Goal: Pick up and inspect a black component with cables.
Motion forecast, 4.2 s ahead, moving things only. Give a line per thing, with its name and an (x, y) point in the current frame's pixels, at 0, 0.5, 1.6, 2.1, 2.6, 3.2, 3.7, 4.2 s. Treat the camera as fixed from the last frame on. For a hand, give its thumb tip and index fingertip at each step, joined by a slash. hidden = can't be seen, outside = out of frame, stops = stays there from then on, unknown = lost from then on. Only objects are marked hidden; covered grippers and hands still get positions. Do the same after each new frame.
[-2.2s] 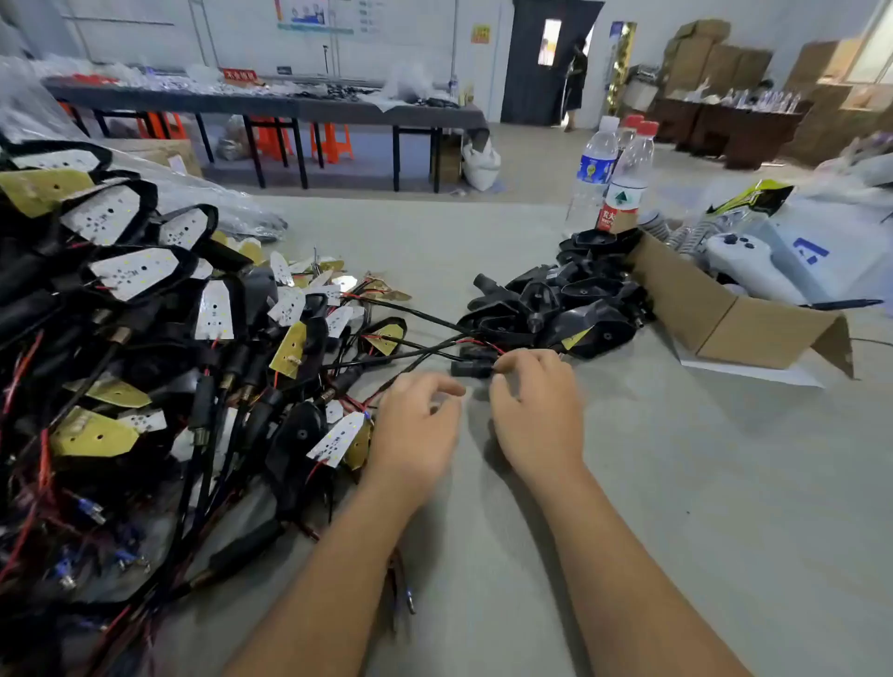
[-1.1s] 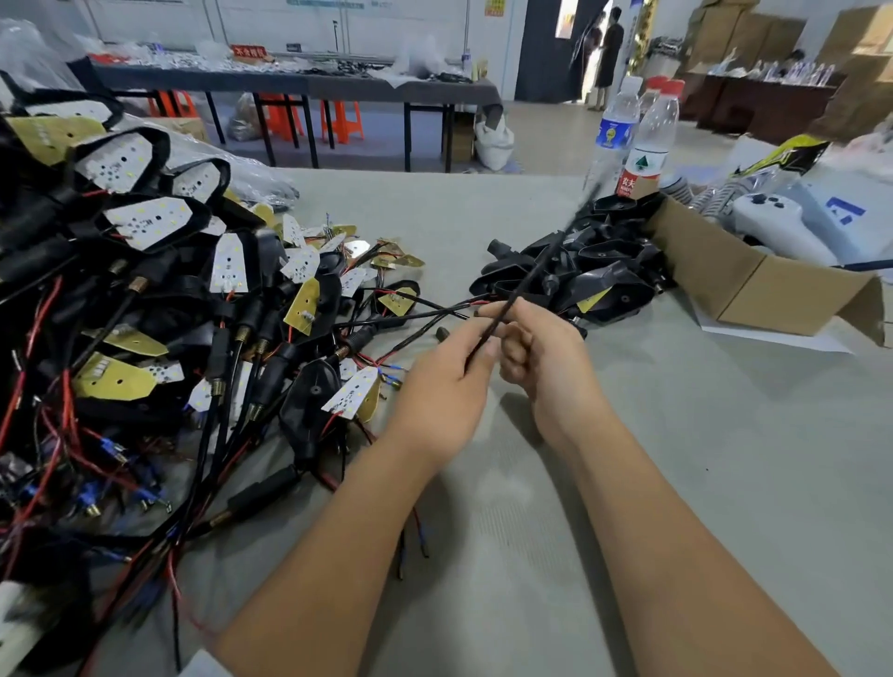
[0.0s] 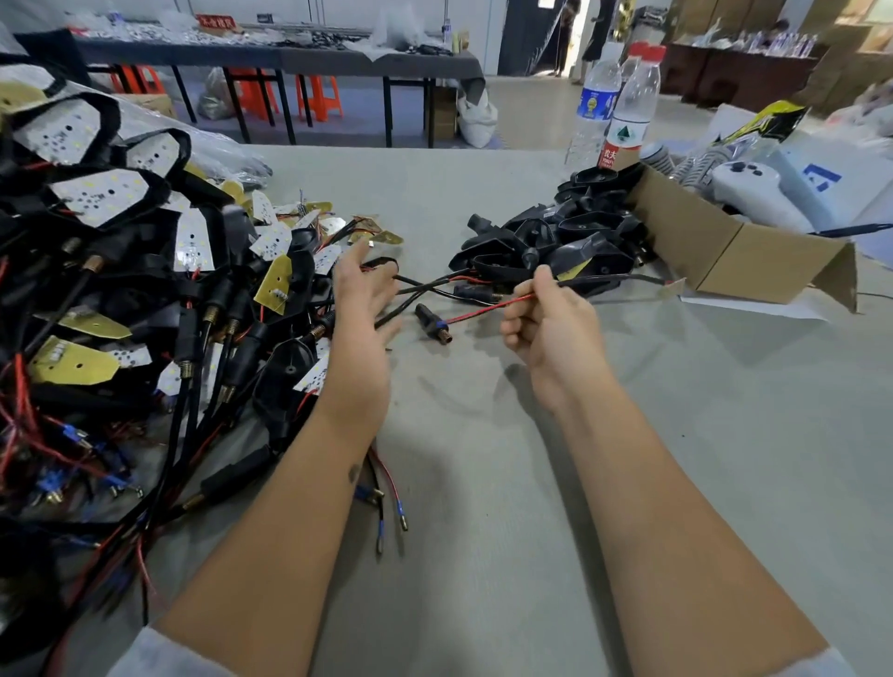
LED board with black cable and red wire: (579, 282) (641, 268) (568, 273) (552, 272) (549, 269) (537, 275) (562, 285) (553, 274)
black pointed lamp housing: hidden hidden hidden (497, 340) (461, 350) (424, 315) (438, 316) (427, 311)
left hand: (354, 253)/(378, 236) (467, 325)/(445, 279) (441, 310)/(464, 343) (469, 321)/(458, 301) (488, 365)/(471, 326) (410, 314)/(423, 286) (440, 337)/(422, 282) (412, 308)/(431, 302)
right hand: (537, 268)/(517, 292) (604, 263)/(582, 267) (545, 298)/(522, 313) (548, 267)/(519, 317) (549, 255)/(496, 313) (452, 313)/(451, 306) (475, 297)/(473, 297) (466, 293)/(463, 292)

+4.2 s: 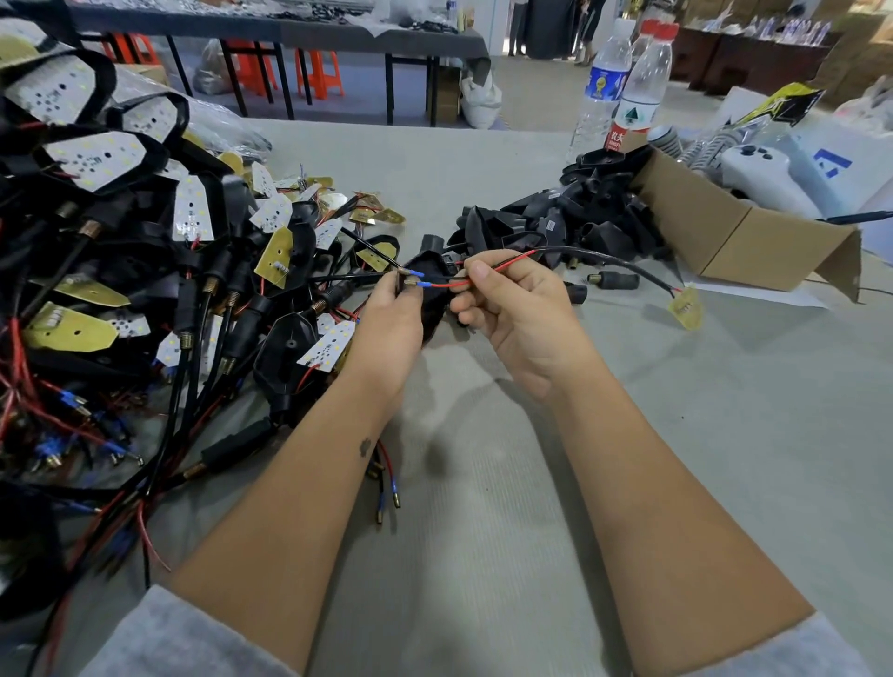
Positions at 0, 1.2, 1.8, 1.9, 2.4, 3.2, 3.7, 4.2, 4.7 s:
LED board with black cable and red wire: (558, 251) (577, 277) (583, 283) (585, 286) (578, 302) (522, 281) (516, 282) (457, 272) (409, 261)
black pointed lamp housing: (430, 288) (442, 273) (451, 280) (456, 279) (455, 287) (441, 286) (452, 286) (446, 289) (439, 273)
left hand: (414, 284)/(434, 278) (429, 268)/(434, 242) (443, 277)/(448, 251) (450, 280)/(455, 256) (452, 285)/(460, 262) (364, 249)/(399, 231) (412, 264)/(448, 258) (393, 261)/(427, 255) (366, 244)/(404, 226)
right hand: (470, 269)/(466, 268) (474, 273)/(474, 272) (464, 281)/(461, 274) (461, 284)/(459, 278) (480, 279)/(477, 266) (500, 260)/(492, 270) (473, 260)/(476, 281) (476, 266)/(478, 277) (480, 264)/(478, 281)

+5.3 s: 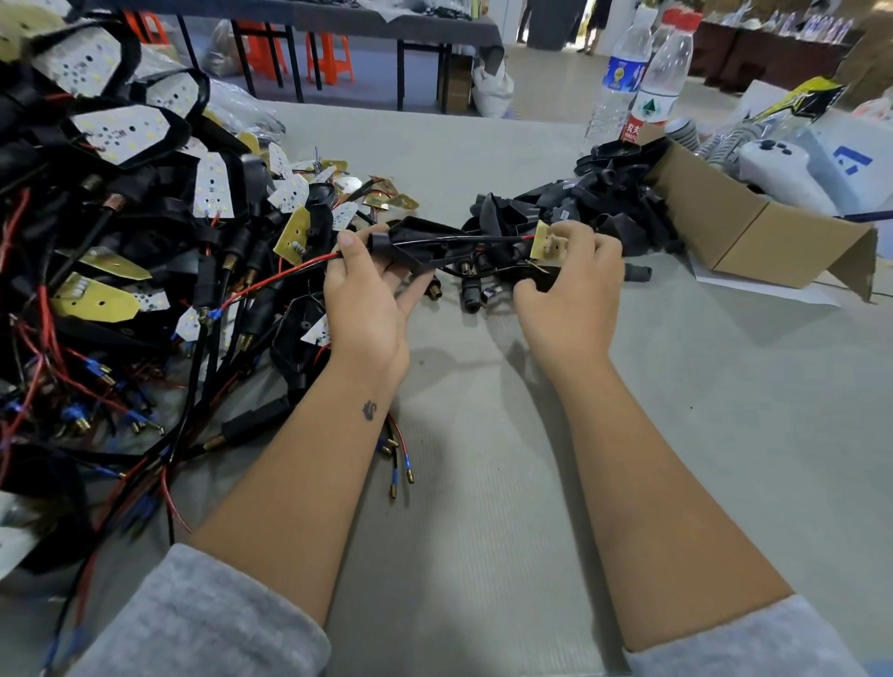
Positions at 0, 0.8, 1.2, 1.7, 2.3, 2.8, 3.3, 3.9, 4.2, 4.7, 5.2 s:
LED board with black cable and red wire: (405, 241) (329, 240) (330, 229) (459, 276) (505, 266) (450, 312) (422, 336) (411, 384) (408, 405) (422, 405) (417, 406)
black pointed lamp housing: (421, 247) (458, 273) (465, 273) (458, 364) (481, 385) (533, 415) (536, 428) (490, 509) (433, 546) (426, 574) (424, 572)
left hand: (343, 236)/(391, 232) (424, 253)/(454, 246) (417, 244)/(448, 244) (478, 297)/(490, 324) (495, 297)/(482, 308) (359, 230)/(396, 225) (369, 237)/(391, 241) (435, 286)/(464, 276) (466, 285)/(477, 292) (465, 286)/(470, 290) (428, 269)/(438, 275)
right hand: (532, 282)/(544, 238) (483, 266)/(470, 282) (483, 264)/(498, 284) (484, 248)/(468, 276) (508, 251)/(501, 264) (439, 301)/(446, 316) (430, 350)/(441, 362) (506, 245)/(490, 264) (485, 262)/(483, 281) (485, 260)/(480, 267) (483, 277)/(474, 267)

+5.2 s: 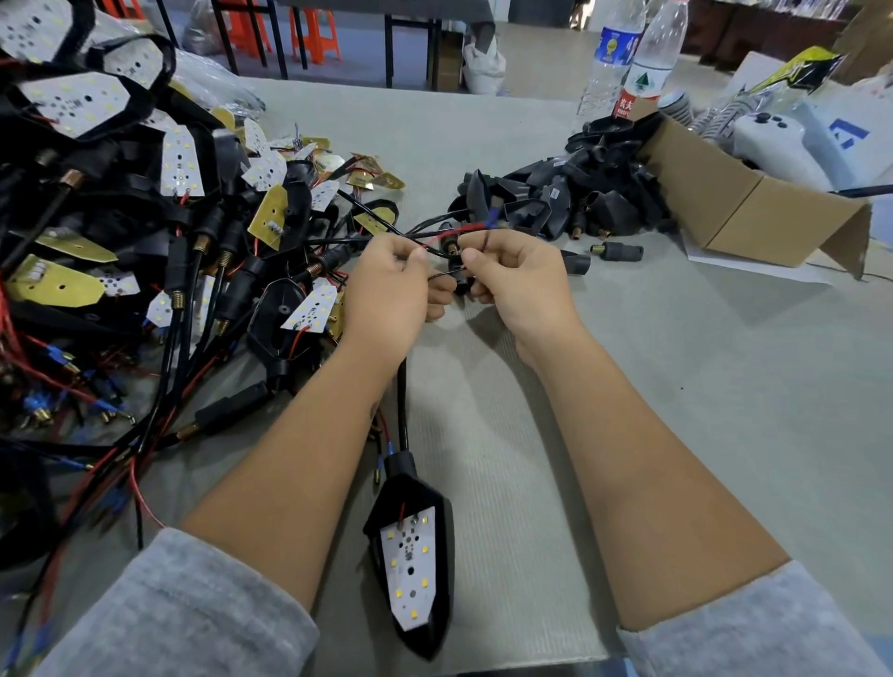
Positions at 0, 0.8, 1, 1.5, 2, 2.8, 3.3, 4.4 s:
black pointed lamp housing: (410, 558) (414, 581) stops
black rubber stem with threaded metal end: (460, 278) (460, 270) (472, 285) (487, 260) (497, 233) stops
left hand: (411, 248)/(421, 255) (413, 261)/(429, 248) (404, 265)/(421, 258) (436, 234)/(426, 267) (431, 236)/(424, 270) (423, 229)/(418, 257) stops
right hand: (469, 257)/(459, 246) (461, 276)/(448, 257) (446, 291)/(448, 286) (475, 262)/(473, 235) (502, 227)/(516, 224) (501, 224)/(504, 230) (505, 223)/(507, 225) (502, 227)/(505, 219)

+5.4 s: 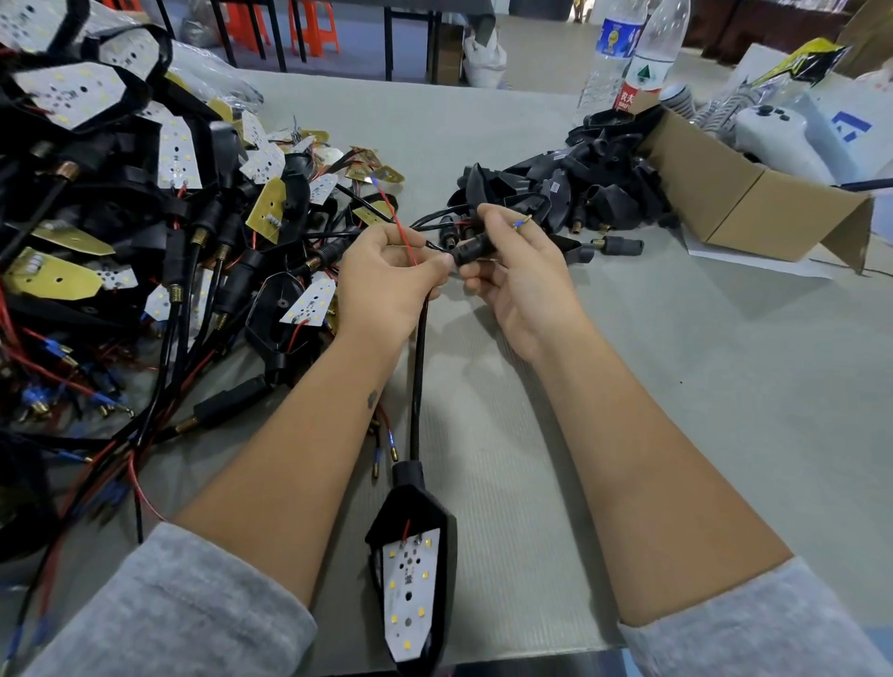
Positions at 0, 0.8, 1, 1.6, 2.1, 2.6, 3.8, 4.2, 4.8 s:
LED board with black cable and red wire: (416, 384) (432, 386) (439, 387) (441, 389) (439, 391) (449, 388) (435, 388) stops
black pointed lamp housing: (412, 575) (414, 575) (417, 573) (419, 570) (419, 572) (426, 566) (429, 578) (429, 582) (429, 593)
black rubber stem with threaded metal end: (477, 247) (488, 254) (502, 252) (505, 245) (501, 245) (504, 238) (488, 244) (484, 247) (486, 251)
left hand: (444, 261)/(420, 247) (408, 235)/(425, 226) (431, 221)/(440, 241) (448, 231)/(453, 245) (441, 226)/(448, 245) (457, 244)/(458, 255) (435, 242)/(442, 250) (442, 247)/(449, 254) (450, 254)/(454, 264)
right hand: (486, 218)/(476, 215) (524, 222)/(484, 239) (541, 226)/(502, 237) (542, 222)/(508, 230) (538, 220)/(501, 232) (543, 217)/(504, 225) (518, 216)/(474, 230) (509, 217)/(471, 234) (506, 215)/(474, 239)

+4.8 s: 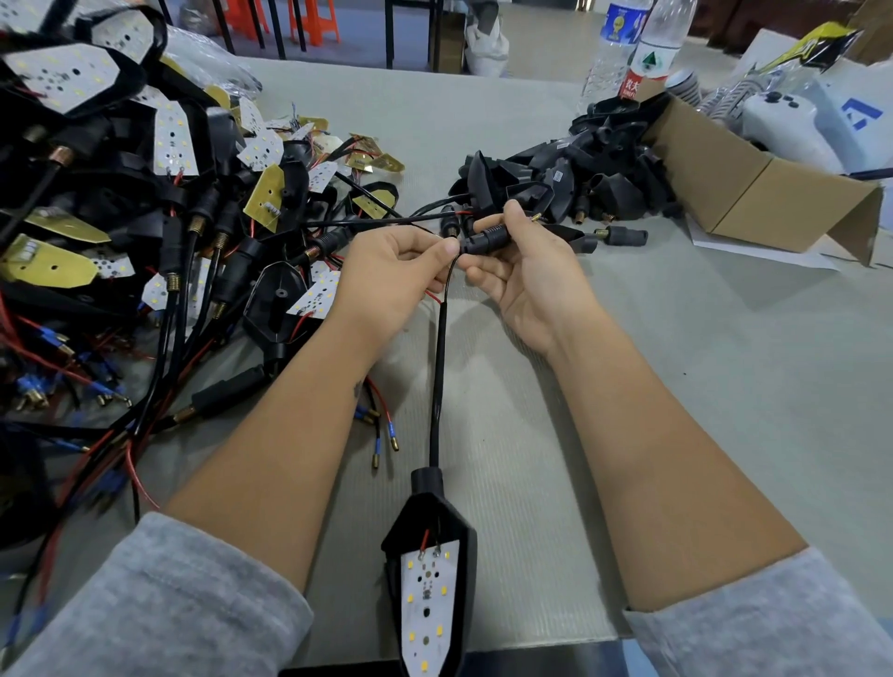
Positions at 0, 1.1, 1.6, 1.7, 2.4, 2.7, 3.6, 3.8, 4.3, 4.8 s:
LED board with black cable and red wire: (438, 384) (434, 378) (430, 373) (434, 373) (439, 367) (424, 359) (401, 333) stops
black pointed lamp housing: (428, 584) (430, 568) (431, 562) (431, 557) (432, 545) (427, 511) (408, 459) stops
left hand: (451, 243)/(455, 253) (444, 232)/(452, 235) (456, 241)/(455, 240) (458, 250)/(453, 247) (464, 257)/(473, 262) (449, 238)/(460, 244) (452, 249)/(466, 261) (462, 252)/(469, 264) (457, 254)/(459, 263) (450, 257)/(457, 258)
right hand: (508, 203)/(475, 228) (477, 222)/(484, 213) (478, 222)/(488, 216) (485, 217)/(495, 212) (497, 211)/(502, 212) (483, 204)/(475, 219) (561, 201)/(518, 211) (565, 200)/(523, 212) (530, 204)/(500, 224) (515, 207)/(488, 226)

